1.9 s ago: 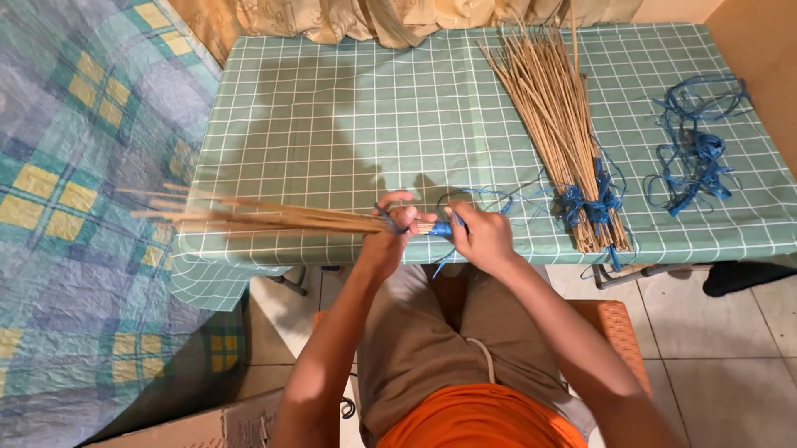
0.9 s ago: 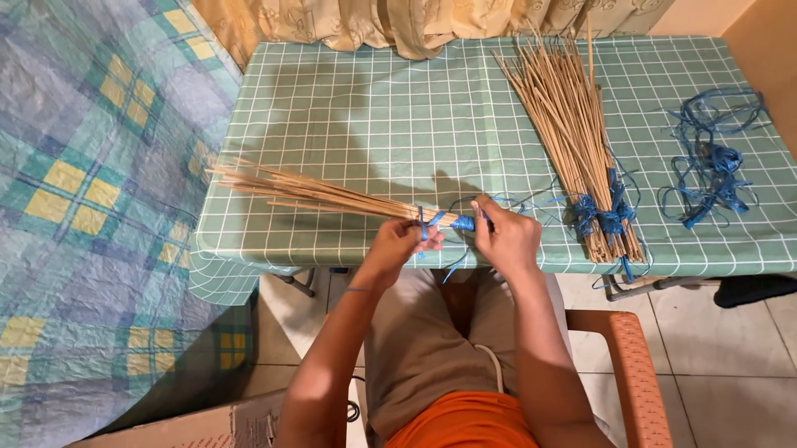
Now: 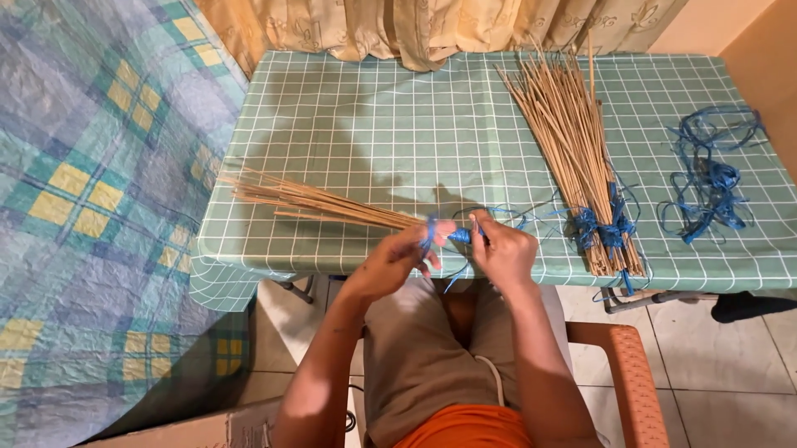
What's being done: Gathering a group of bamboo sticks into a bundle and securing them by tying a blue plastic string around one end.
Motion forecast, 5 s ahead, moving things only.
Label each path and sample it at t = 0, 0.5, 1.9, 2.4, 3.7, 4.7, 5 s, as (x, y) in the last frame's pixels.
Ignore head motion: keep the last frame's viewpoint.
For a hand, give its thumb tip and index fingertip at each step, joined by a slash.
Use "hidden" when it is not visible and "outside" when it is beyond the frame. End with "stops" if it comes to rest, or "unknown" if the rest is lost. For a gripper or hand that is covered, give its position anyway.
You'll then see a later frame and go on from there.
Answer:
thin bundle of bamboo sticks: (355, 212) (425, 140) (367, 174) (344, 206) (329, 221) (343, 185) (328, 202)
blue plastic string: (451, 234) (490, 213) (475, 229) (465, 244) (445, 247) (457, 238) (450, 246)
left hand: (425, 252)/(448, 231) (410, 275)/(414, 295) (452, 229)/(471, 229) (461, 258)/(462, 250) (435, 233)/(421, 218) (442, 246)/(447, 250) (451, 265)/(439, 255)
right hand: (473, 223)/(474, 223) (528, 205)/(529, 204) (498, 217)/(495, 215) (484, 227)/(479, 226) (459, 232)/(457, 231) (485, 224)/(479, 225) (474, 228)/(467, 232)

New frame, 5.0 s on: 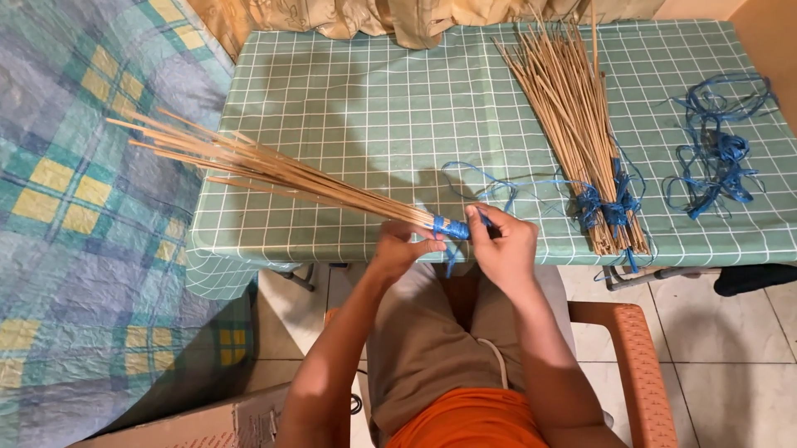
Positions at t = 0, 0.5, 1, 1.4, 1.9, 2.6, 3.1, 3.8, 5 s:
thin bundle of bamboo sticks: (321, 188) (322, 185) (327, 166) (318, 165) (324, 164) (368, 139) (354, 144) (343, 153) (358, 146)
blue plastic string: (450, 229) (452, 228) (461, 223) (462, 224) (464, 222) (486, 211) (483, 215) (474, 217) (482, 211)
left hand: (450, 249)/(438, 239) (449, 236)/(433, 237) (452, 238)/(452, 240) (456, 250)/(444, 239) (449, 245)/(436, 236) (440, 246)/(446, 239) (443, 254)/(432, 244) (442, 246)/(429, 230) (427, 224)/(417, 217)
right hand: (473, 210)/(467, 214) (476, 211)/(469, 214) (488, 208)/(481, 210) (491, 208)/(482, 210) (492, 206)/(483, 211) (514, 201)/(504, 200) (514, 204)/(505, 205) (505, 205)/(494, 210) (516, 202)/(505, 207)

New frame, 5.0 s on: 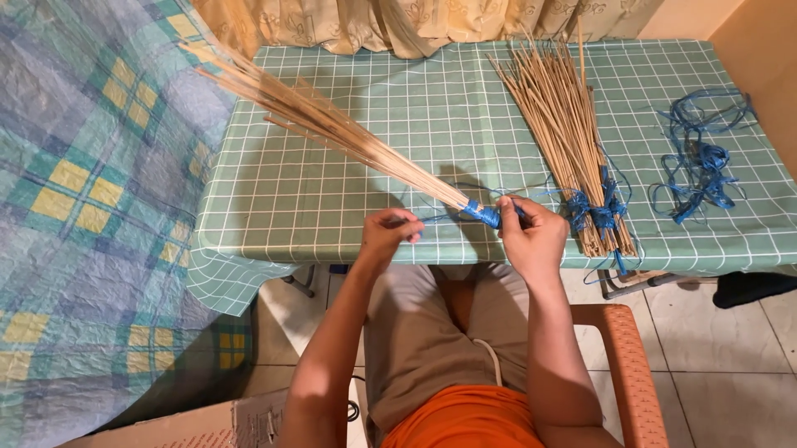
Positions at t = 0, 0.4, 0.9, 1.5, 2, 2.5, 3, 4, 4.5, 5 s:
thin bundle of bamboo sticks: (361, 147) (310, 203) (308, 210) (315, 240) (313, 254) (313, 261) (318, 259) (334, 229) (346, 215) (348, 201)
blue plastic string: (478, 213) (444, 234) (440, 235) (436, 242) (433, 249) (434, 252) (442, 245) (469, 234) stops
left hand: (426, 225)/(416, 219) (417, 193)/(412, 191) (423, 189)/(423, 187) (416, 200)/(415, 198) (427, 207)/(425, 203) (440, 215)/(439, 211) (439, 209)/(441, 208) (452, 231)/(455, 240) (463, 245)/(462, 226) (466, 239)/(460, 237)
right hand: (508, 200)/(499, 205) (464, 217)/(458, 222) (459, 218)/(455, 222) (452, 229)/(446, 231) (455, 239)/(428, 231) (455, 239)/(433, 239) (459, 233)/(455, 239) (486, 216)/(481, 194) (495, 213)/(492, 189) (496, 219)/(492, 193)

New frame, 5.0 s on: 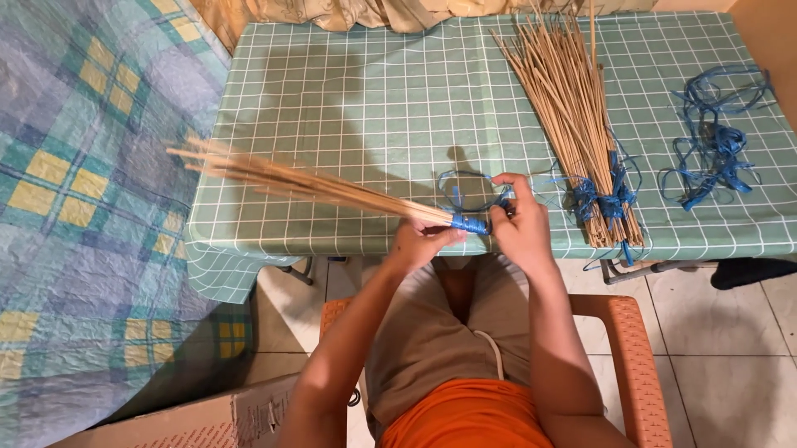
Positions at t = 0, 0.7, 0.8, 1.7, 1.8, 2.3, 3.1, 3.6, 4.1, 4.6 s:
thin bundle of bamboo sticks: (342, 194) (332, 208) (328, 205) (316, 213) (316, 212) (317, 212) (316, 209) (308, 221) (291, 229) (284, 237)
blue plastic string: (470, 223) (450, 216) (448, 215) (453, 212) (453, 216) (446, 224) (440, 223) (442, 216) (447, 216) (444, 223)
left hand: (466, 233)/(460, 230) (445, 206)/(434, 193) (442, 207)/(434, 197) (452, 217)/(447, 210) (461, 220)/(451, 212) (452, 210)/(445, 207) (450, 206)/(442, 205) (452, 209)/(448, 210) (453, 216)/(450, 217) (446, 218)/(445, 213)
right hand: (498, 212)/(493, 185) (456, 209)/(479, 188) (448, 212)/(461, 197) (458, 211)/(480, 184) (454, 215)/(474, 186) (453, 223)/(448, 220) (444, 226)/(444, 220) (456, 211)/(453, 207) (456, 214)/(462, 205) (446, 220)/(439, 216)

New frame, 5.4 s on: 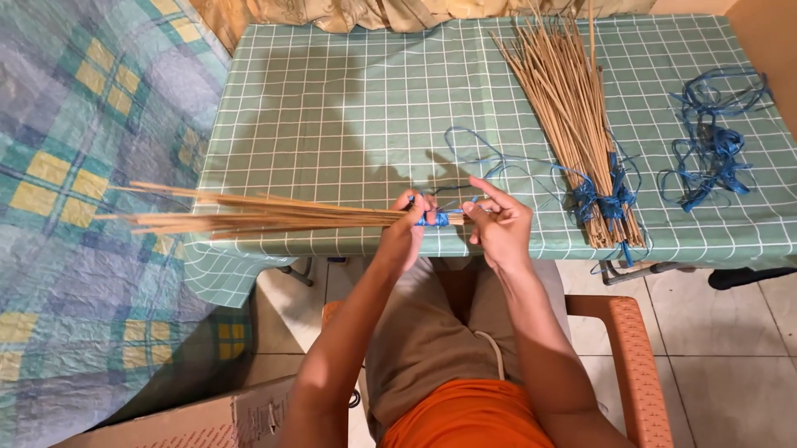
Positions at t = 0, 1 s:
thin bundle of bamboo sticks: (296, 217) (324, 181)
blue plastic string: (433, 218) (447, 230)
left hand: (419, 198)/(426, 214) (446, 212)/(446, 207)
right hand: (464, 204)/(474, 177) (442, 243)/(432, 197)

